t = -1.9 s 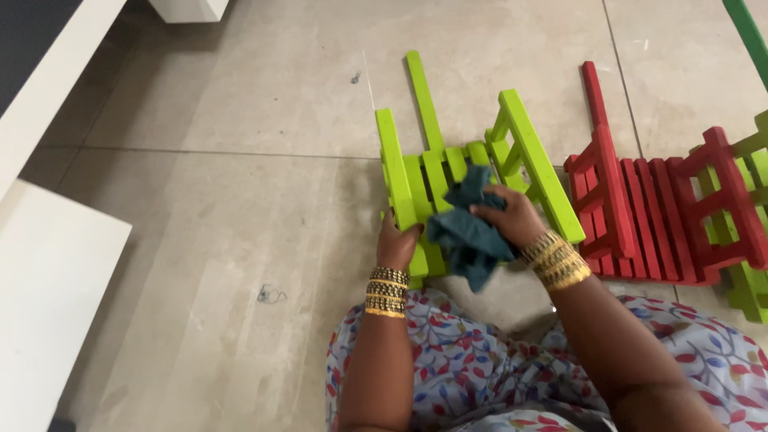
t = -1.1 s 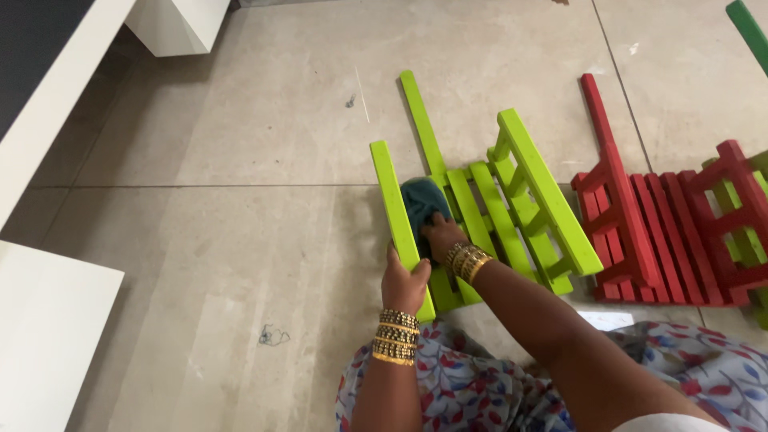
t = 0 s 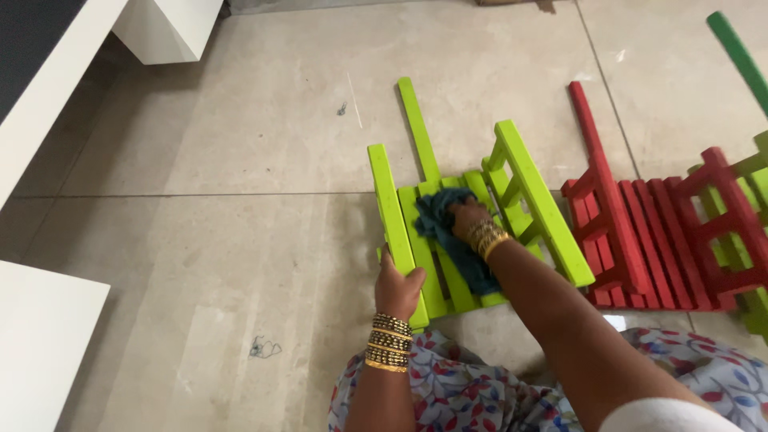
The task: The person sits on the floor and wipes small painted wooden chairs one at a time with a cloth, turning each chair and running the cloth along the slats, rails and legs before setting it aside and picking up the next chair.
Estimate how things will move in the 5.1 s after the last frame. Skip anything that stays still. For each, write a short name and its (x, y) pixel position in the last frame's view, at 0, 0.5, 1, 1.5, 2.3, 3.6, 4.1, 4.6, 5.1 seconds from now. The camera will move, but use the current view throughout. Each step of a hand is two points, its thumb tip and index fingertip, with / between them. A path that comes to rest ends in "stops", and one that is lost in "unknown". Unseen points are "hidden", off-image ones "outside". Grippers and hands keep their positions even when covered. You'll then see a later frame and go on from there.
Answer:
lime green wooden slatted chair with long handle: (456, 234) (461, 239) (457, 209) (467, 206) (460, 210) (453, 209) stops
dark teal cloth: (450, 228) (479, 319) (512, 328) (511, 326) (512, 331) (446, 289) (458, 301) (501, 238) (513, 261)
left hand: (419, 267)/(391, 241) (422, 265)/(402, 244) (461, 230)/(406, 235) (405, 233)/(355, 215) (405, 227)/(396, 229) (415, 237)/(404, 243) (409, 237)/(401, 245) (406, 240)/(403, 247) (399, 239)/(397, 245)
right hand: (450, 224)/(445, 205) (491, 323)/(484, 304) (528, 345)/(525, 316) (522, 336)/(524, 309) (521, 343)/(523, 312) (457, 302)/(451, 278) (476, 303)/(473, 289) (485, 235)/(527, 215) (510, 279)/(506, 271)

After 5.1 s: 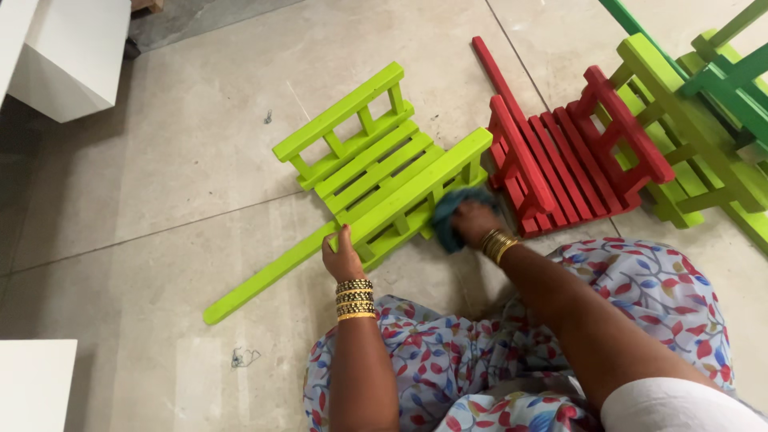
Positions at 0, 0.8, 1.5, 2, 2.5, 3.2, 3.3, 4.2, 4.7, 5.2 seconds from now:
lime green wooden slatted chair with long handle: (382, 178) (383, 177) (383, 172) (394, 181) (393, 201) (369, 212) (369, 211) (413, 173) (403, 169) (383, 177)
dark teal cloth: (456, 214) (437, 232) (406, 218) (421, 239) (426, 256) (474, 241) (476, 245) (447, 297) (447, 285) (483, 100)
left hand: (340, 219)/(342, 225) (341, 217)/(343, 225) (308, 213)/(314, 211) (294, 213)/(300, 223) (279, 226)/(301, 235) (248, 219)/(252, 230) (246, 213)/(247, 226) outside/(306, 7) outside/(309, 7) outside
right hand: (457, 230)/(452, 224) (443, 275)/(426, 246) (425, 222)/(414, 181) (445, 242)/(444, 212) (454, 258)/(451, 230) (482, 250)/(482, 221) (480, 254)/(484, 220) (468, 310)/(454, 289) (468, 294)/(466, 263) (488, 112)/(492, 76)

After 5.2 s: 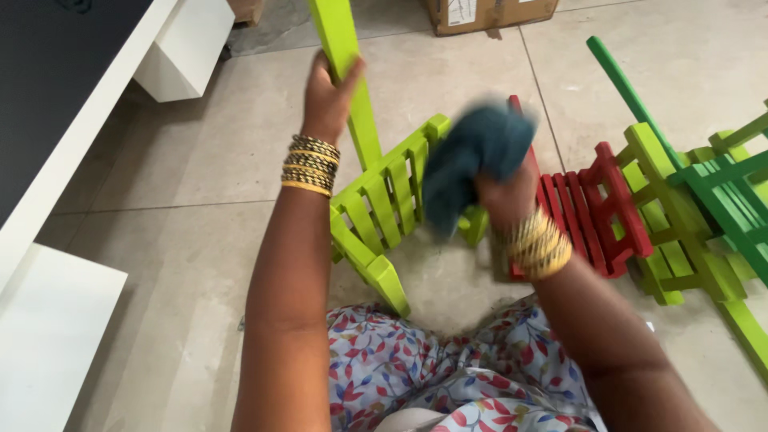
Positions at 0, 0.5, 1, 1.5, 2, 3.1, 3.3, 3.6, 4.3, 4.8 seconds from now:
lime green wooden slatted chair with long handle: (386, 198) (393, 197) (393, 203) (401, 212) (400, 201) (395, 200) (399, 191) (397, 199) (402, 195) (404, 189)
dark teal cloth: (472, 156) (408, 108) (348, 63) (366, 129) (416, 126) (372, 95) (416, 227) (440, 149) (399, 186) (409, 226)
left hand: (359, 56)/(352, 45) (383, 130)/(368, 108) (374, 167)/(352, 146) (367, 205)/(353, 181) (358, 207)/(349, 178) (361, 206)/(351, 181) (363, 205)/(354, 181) (362, 206)/(358, 183) stops

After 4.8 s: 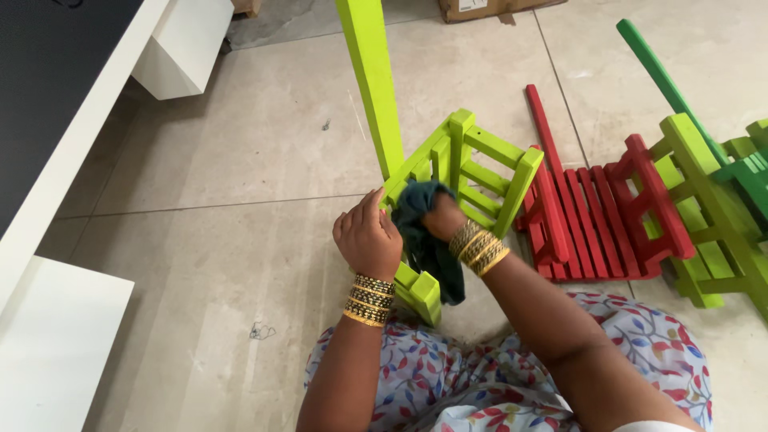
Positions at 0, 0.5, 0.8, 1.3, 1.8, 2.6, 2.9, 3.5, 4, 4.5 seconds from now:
dark teal cloth: (426, 228) (427, 246) (427, 201) (448, 245) (445, 218) (424, 207) (423, 233) (419, 218) (420, 217) (434, 249)
right hand: (417, 212)/(417, 193) (432, 244)/(427, 229) (434, 201)/(425, 185) (454, 237)/(442, 228) (440, 232)/(434, 214) (414, 216)/(410, 190) (420, 223)/(417, 211) (413, 210)/(413, 206) (414, 214)/(407, 207) (434, 246)/(432, 244)

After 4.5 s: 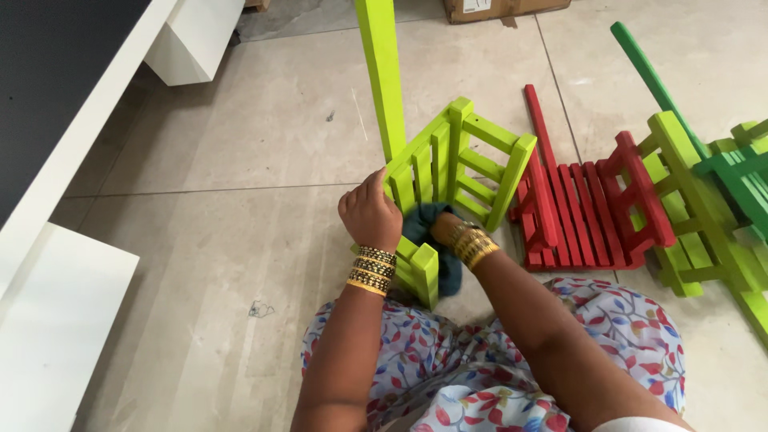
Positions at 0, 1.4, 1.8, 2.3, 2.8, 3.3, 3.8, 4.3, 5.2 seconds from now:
lime green wooden slatted chair with long handle: (426, 180) (424, 188) (421, 191) (417, 232) (424, 216) (435, 215) stops
dark teal cloth: (430, 236) (535, 159) (531, 167) (548, 153) (621, 226) (424, 220) (391, 281) (401, 243) (461, 259)
left hand: (381, 190)/(382, 169) (387, 133)/(345, 116) (380, 30)/(385, 47) (367, 92)/(359, 110) (392, 83)/(384, 87) (431, 100)/(427, 99) (434, 96)/(441, 105) (439, 98)/(449, 107) (438, 99)/(450, 106)
right hand: (429, 233)/(428, 232) (517, 195)/(517, 158) (513, 197)/(519, 161) (530, 151)/(542, 136) (600, 248)/(611, 218) (406, 237)/(407, 216) (416, 292)/(402, 278) (372, 271)/(361, 256) (454, 270)/(453, 262)

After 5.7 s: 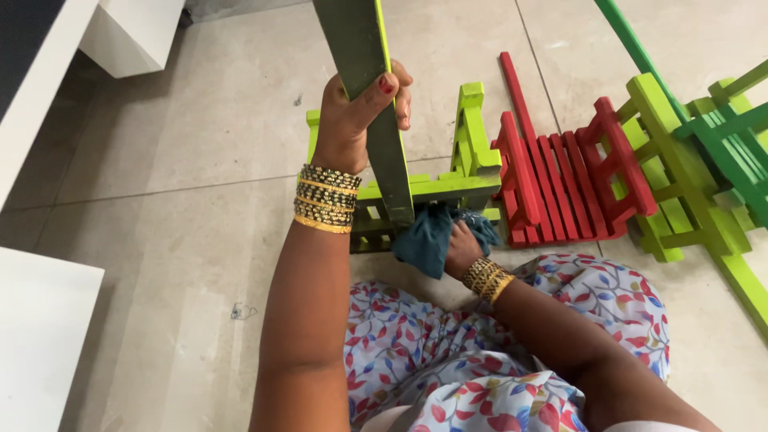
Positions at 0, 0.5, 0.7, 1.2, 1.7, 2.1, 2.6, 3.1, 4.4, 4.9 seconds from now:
lime green wooden slatted chair with long handle: (408, 204) (405, 201) (404, 203) (407, 201) (399, 201) (397, 195) (398, 193) (397, 200) (405, 196) (398, 192)
dark teal cloth: (434, 240) (521, 227) (455, 231) (498, 224) (446, 252) (412, 259) (430, 263) (446, 259) (411, 263) (443, 260)
left hand: (389, 80)/(405, 86) (385, 88)/(401, 95) (384, 90)/(402, 95) (387, 86)/(403, 95) (389, 85)/(408, 90) (385, 92)/(403, 99) (384, 99)/(402, 103) (382, 95)/(400, 99) (373, 96)/(390, 98) (381, 95)/(395, 101)
right hand: (430, 250)/(425, 230) (530, 245)/(531, 225) (454, 246)/(454, 237) (503, 251)/(503, 236) (428, 255)/(426, 242) (360, 278)/(352, 263) (435, 264)/(432, 255) (429, 282)/(435, 274) (374, 276)/(361, 258) (448, 258)/(450, 256)

